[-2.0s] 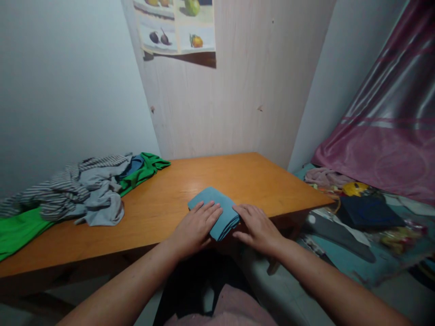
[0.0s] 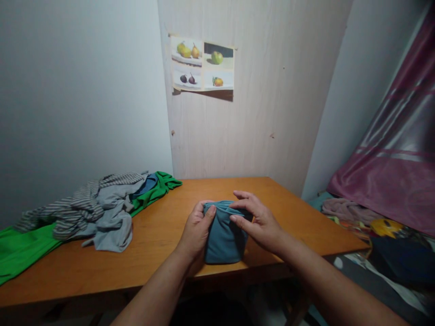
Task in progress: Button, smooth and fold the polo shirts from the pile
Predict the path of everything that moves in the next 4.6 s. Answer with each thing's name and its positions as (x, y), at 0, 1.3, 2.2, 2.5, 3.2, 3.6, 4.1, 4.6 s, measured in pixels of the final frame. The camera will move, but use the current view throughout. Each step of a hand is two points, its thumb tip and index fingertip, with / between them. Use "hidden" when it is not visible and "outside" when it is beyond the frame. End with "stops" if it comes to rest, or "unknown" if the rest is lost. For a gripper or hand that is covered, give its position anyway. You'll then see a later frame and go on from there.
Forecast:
folded teal polo shirt: (225, 234) (226, 237) (219, 215) (224, 224) stops
left hand: (217, 208)/(216, 206) (219, 208)/(218, 207) (198, 196)/(198, 202) (207, 221)/(202, 224) (227, 217)/(224, 211) (225, 227)/(223, 214) (222, 234)/(224, 214) (223, 230)/(229, 215)
right hand: (234, 219)/(231, 209) (236, 215)/(234, 205) (233, 220)/(234, 214) (236, 210)/(241, 205) (247, 209)/(249, 213) (247, 215)/(247, 214) (242, 223)/(237, 214) (244, 219)/(237, 213)

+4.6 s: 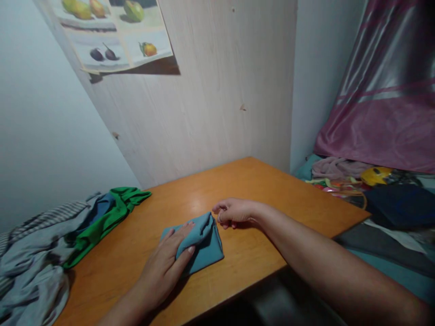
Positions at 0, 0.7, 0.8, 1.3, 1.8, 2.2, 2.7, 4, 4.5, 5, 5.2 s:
folded teal polo shirt: (195, 244) (195, 245) (195, 244) (195, 245) (193, 246) (182, 248) (189, 249) (195, 253) (198, 249) (197, 251) (195, 253)
left hand: (191, 251)/(198, 227) (198, 263)/(204, 234) (200, 266)/(208, 238) (201, 270)/(213, 245) (205, 271)/(215, 245) (206, 275)/(211, 237) (147, 250)/(159, 241) (193, 242)/(195, 228) (194, 242)/(196, 230) (190, 243)/(193, 228) (187, 244)/(192, 228)
right hand: (220, 225)/(211, 218) (212, 219)/(209, 223) (213, 218)/(210, 224) (212, 219)/(210, 226) (200, 203)/(203, 215) (177, 241)/(192, 219) (184, 253)/(198, 222) (196, 243)/(205, 221) (198, 236)/(206, 220) (188, 235)/(199, 220) (188, 236)/(199, 219)

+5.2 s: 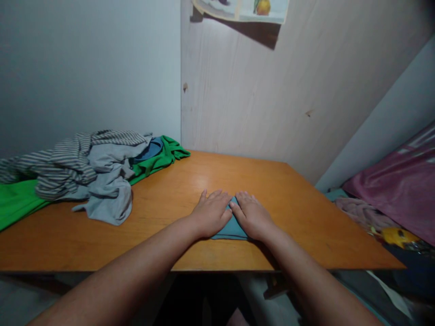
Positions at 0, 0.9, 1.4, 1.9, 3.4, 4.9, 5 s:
folded teal polo shirt: (231, 220) (231, 217) (231, 217) (231, 218) (245, 202) (242, 218) (242, 220)
left hand: (232, 210)/(233, 199) (207, 231)/(205, 225) (205, 235)/(206, 224) (210, 218)/(218, 213) (247, 211)/(251, 197) (221, 227)/(218, 213) (219, 228)/(217, 214)
right hand: (230, 204)/(236, 195) (216, 210)/(225, 191) unknown

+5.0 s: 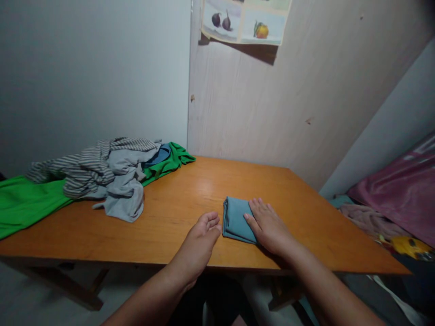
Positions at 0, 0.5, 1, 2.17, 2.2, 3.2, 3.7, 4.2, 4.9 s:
left hand: (223, 227)/(221, 214) (230, 234)/(231, 231) (227, 235)/(231, 234) (228, 206)/(233, 203) (228, 206)/(234, 203) (222, 204)/(225, 201) (224, 237)/(228, 232) (230, 237)/(228, 243) (223, 204)/(222, 208)
right hand: (244, 215)/(248, 202) (246, 218)/(250, 204) (239, 217)/(239, 203) (242, 220)/(239, 202) (242, 220)/(239, 202) (236, 226)/(232, 206) (233, 225)/(232, 205) (232, 223)/(231, 205) (238, 214)/(236, 198)

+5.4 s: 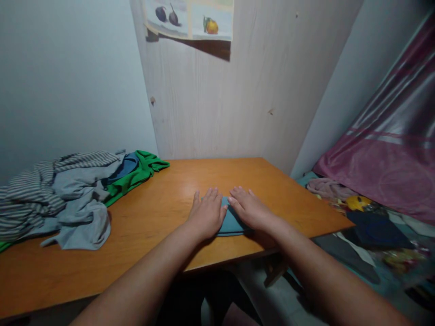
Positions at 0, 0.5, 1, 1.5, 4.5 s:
folded teal polo shirt: (230, 218) (225, 217) (226, 217) (224, 215) (250, 160)
left hand: (226, 206)/(223, 197) (227, 215)/(221, 203) (226, 216)/(221, 204) (190, 193)/(189, 189) unknown
right hand: (229, 200)/(228, 193) (228, 211)/(229, 200) (228, 212)/(228, 200) (223, 239)/(223, 229) (248, 164)/(249, 160)

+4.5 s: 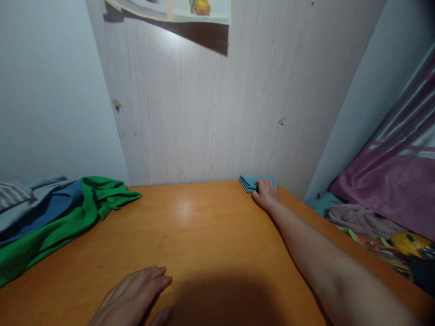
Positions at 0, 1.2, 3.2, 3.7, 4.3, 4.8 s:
grey and white striped polo shirt: (14, 194) (14, 194) (14, 194) outside outside (92, 246)
right hand: (255, 191)/(257, 185) (250, 188)/(253, 182) (224, 233)/(226, 234) (220, 232)/(222, 238) (218, 235)/(221, 240) (218, 232)/(220, 241)

